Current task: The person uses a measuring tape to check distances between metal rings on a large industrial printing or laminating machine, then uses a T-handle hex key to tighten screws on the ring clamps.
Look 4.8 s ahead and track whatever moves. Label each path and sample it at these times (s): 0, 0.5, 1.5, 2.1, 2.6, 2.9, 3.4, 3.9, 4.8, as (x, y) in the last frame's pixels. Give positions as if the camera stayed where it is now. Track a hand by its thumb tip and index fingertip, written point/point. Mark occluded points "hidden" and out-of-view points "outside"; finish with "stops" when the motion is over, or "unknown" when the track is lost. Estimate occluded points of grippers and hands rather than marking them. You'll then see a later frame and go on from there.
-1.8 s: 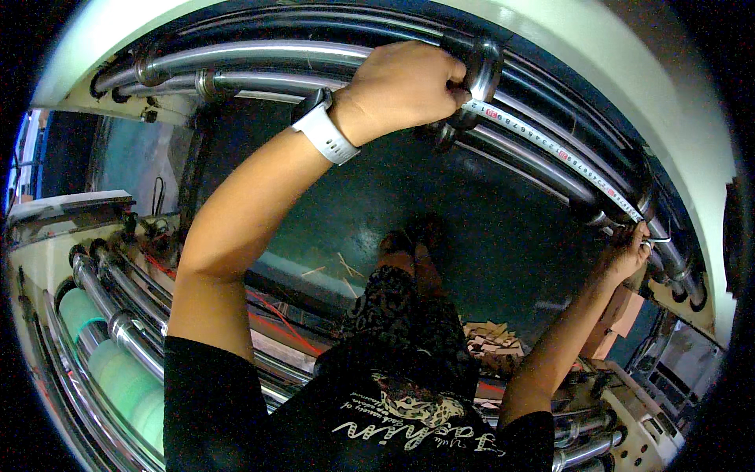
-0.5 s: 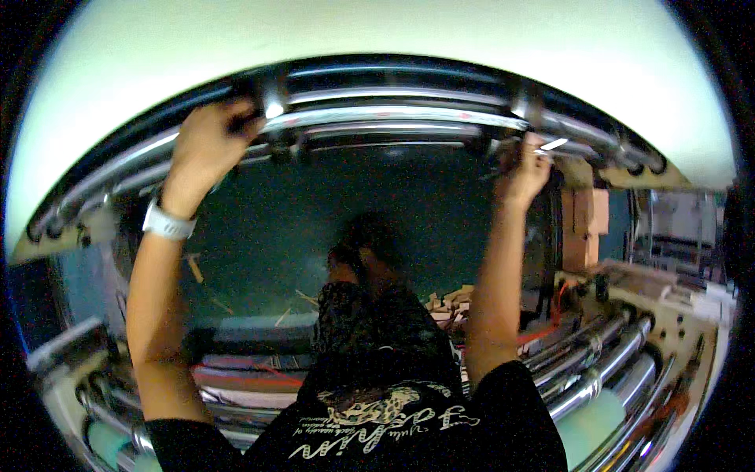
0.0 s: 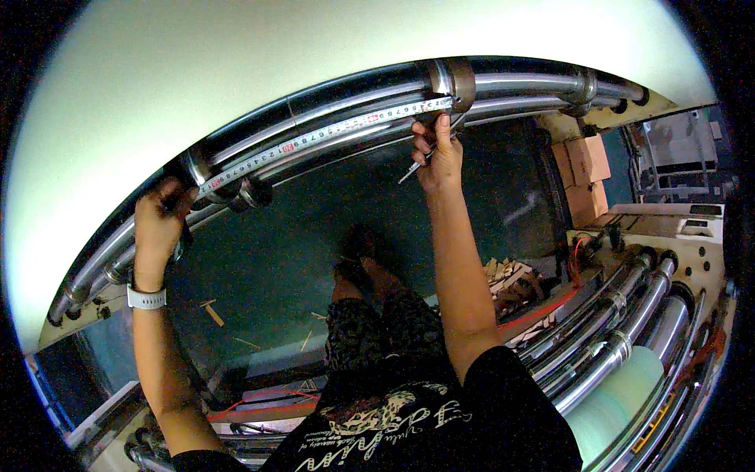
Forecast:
measuring tape: (316, 137) (316, 139) (328, 129) (313, 131) (314, 134) (321, 217) (356, 258) (365, 244) (359, 249)
metal hex keys: (427, 156) (428, 155) (504, 116) (495, 101) (494, 112) (511, 128) (487, 167) (470, 155) (433, 171)
left hand: (191, 192)/(178, 202) (192, 190)/(179, 201) (215, 176)/(207, 169) (210, 178)/(202, 176) (206, 183)/(198, 172) (223, 243)/(217, 240) (280, 281)/(269, 282) (295, 271)/(285, 273) (296, 272)/(287, 272)
right hand: (444, 115)/(432, 120) (445, 115)/(433, 121) (487, 95)/(487, 102) (478, 89)/(476, 95) (477, 96)/(475, 100) (502, 120)/(492, 132) (488, 173)/(486, 173) (474, 159)/(474, 156) (438, 162)/(430, 164)

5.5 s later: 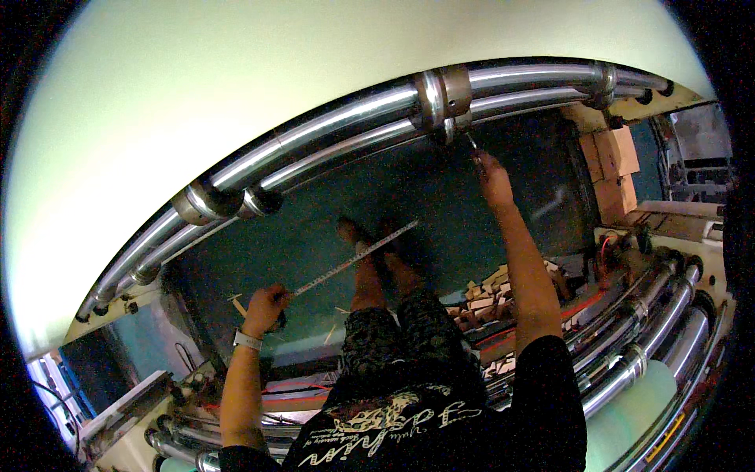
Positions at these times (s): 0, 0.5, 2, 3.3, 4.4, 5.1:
measuring tape: (348, 262) (361, 258) (346, 267) (340, 254) (345, 238) (323, 234)
metal hex keys: (477, 155) (476, 136) (454, 143) (464, 130) (446, 173) (415, 179)
small metal ring clamp: (449, 127) (449, 127) (449, 127) (449, 127) (445, 127) (427, 136)
left hand: (290, 297)/(283, 298) (299, 291)/(291, 291) (295, 308)/(290, 311) (289, 299)/(286, 301) (282, 292)/(277, 297) (268, 303)/(266, 311)
right hand: (480, 163)/(477, 155) (485, 132)/(482, 121) (474, 118)/(465, 106) (462, 112)/(471, 120) (472, 131)/(453, 142) (446, 130)/(413, 133)

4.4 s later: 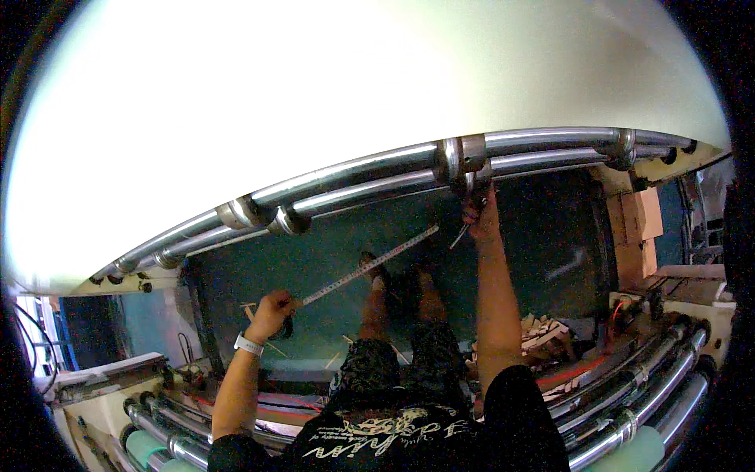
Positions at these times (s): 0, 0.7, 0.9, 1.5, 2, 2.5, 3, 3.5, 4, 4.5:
measuring tape: (363, 269) (344, 262) (352, 260) (344, 262) (349, 257) (345, 257) (347, 250) (357, 213) (359, 206) (360, 199)
metal hex keys: (467, 224) (438, 226) (439, 221) (427, 223) (428, 222) (425, 222) (428, 227) (478, 203) (481, 194) (483, 190)
small metal ring clamp: (471, 181) (451, 186) (451, 181) (438, 184) (441, 183) (440, 186) (443, 184) (448, 179) stops
left hand: (296, 306)/(290, 309) (280, 312)/(277, 319) (283, 310)/(278, 318) (277, 317)/(272, 325) (278, 306)/(273, 312) (275, 305)/(268, 312) (273, 293)/(264, 301) (276, 243)/(271, 245) (287, 231)/(286, 226) (284, 225)/(282, 217)
right hand: (496, 187)/(478, 195) (472, 183)/(442, 182) (470, 180)/(441, 182) (460, 184)/(432, 182) (463, 183)/(439, 180) (462, 187)/(439, 181) (463, 190)/(441, 190) (452, 196)/(459, 194) (468, 176)/(471, 178) (470, 176)/(476, 172)

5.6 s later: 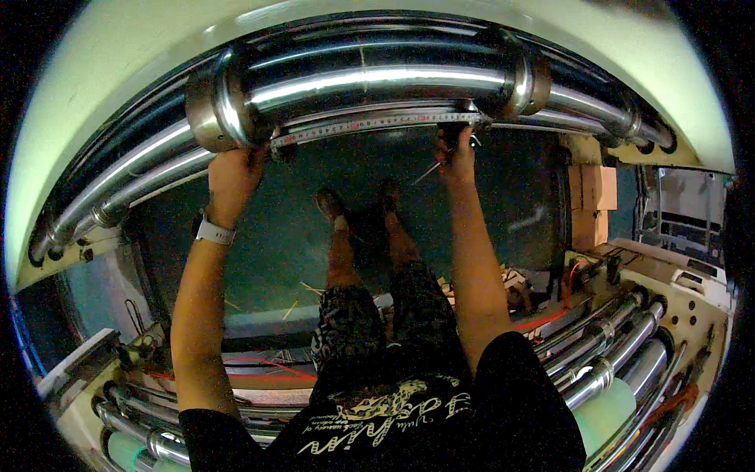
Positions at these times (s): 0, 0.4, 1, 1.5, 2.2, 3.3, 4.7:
metal hex keys: (442, 162) (437, 162) (485, 137) (490, 142) (453, 165) (471, 157) (495, 143)
left hand: (263, 149)/(253, 152) (260, 149)/(250, 153) (262, 149)/(256, 146) (269, 149)/(268, 142) (266, 150)/(259, 148) (265, 151)/(257, 148) (268, 148)/(267, 142)
right hand: (469, 126)/(447, 128) (469, 126)/(448, 127) (480, 123)/(483, 125) (487, 115)/(491, 114) (473, 126)/(456, 130) (472, 132)/(466, 137) (492, 117)/(496, 120)

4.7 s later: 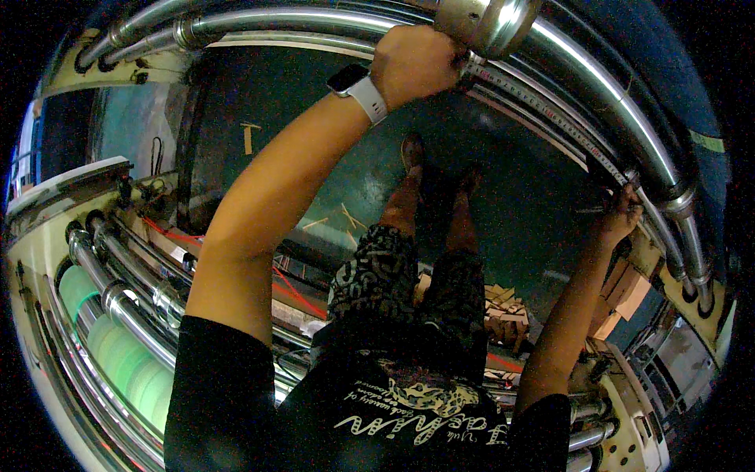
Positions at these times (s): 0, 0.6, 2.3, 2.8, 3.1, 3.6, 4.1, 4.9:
metal hex keys: (613, 208) (616, 209) (572, 201) (573, 204) (595, 215) (623, 208) stops
left hand: (451, 65)/(448, 60) (448, 66)/(442, 56) (446, 63)/(437, 56) (445, 63)/(437, 56) (443, 63)/(434, 56) (450, 66)/(443, 57) (454, 67)/(451, 58) (449, 66)/(450, 59)
right hand: (626, 187)/(625, 191) (626, 187)/(626, 192) (609, 184)/(590, 172) (611, 185)/(594, 173) (610, 189)/(601, 188) (622, 190)/(625, 189) stops

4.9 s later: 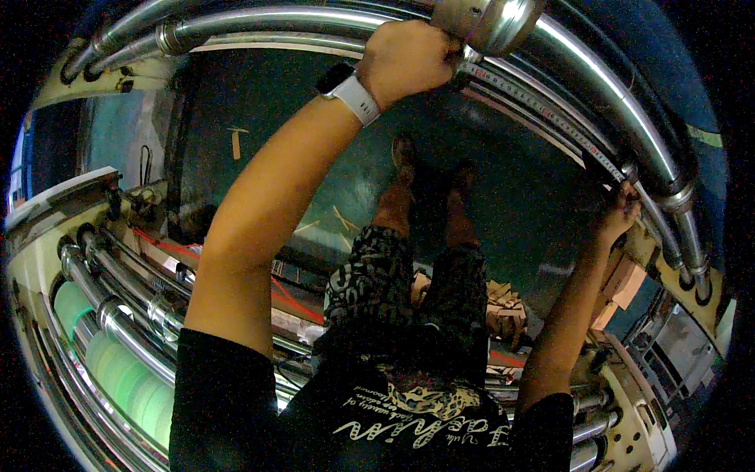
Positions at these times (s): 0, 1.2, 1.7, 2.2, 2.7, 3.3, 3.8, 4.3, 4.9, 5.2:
measuring tape: (549, 114) (550, 107) (549, 107) (540, 109) (467, 152) (449, 187) (442, 175) (446, 174) (453, 170) (452, 169)
metal hex keys: (622, 206) (620, 205) (619, 205) (620, 210) (586, 228) (613, 229) (563, 198) stops
left hand: (444, 63)/(444, 56) (449, 56)/(447, 54) (448, 56)/(444, 54) (447, 60)/(441, 53) (382, 135)/(375, 130) (373, 179)/(364, 175) (360, 169)/(352, 165) (365, 168)/(355, 166) (369, 164)/(361, 160) (367, 162)/(357, 159)
right hand: (623, 186)/(624, 186) (627, 184)/(624, 186) (624, 184)/(624, 189) (623, 195)/(620, 188) (580, 210)/(580, 209) (617, 208)/(613, 213) (602, 176)/(581, 166) stops

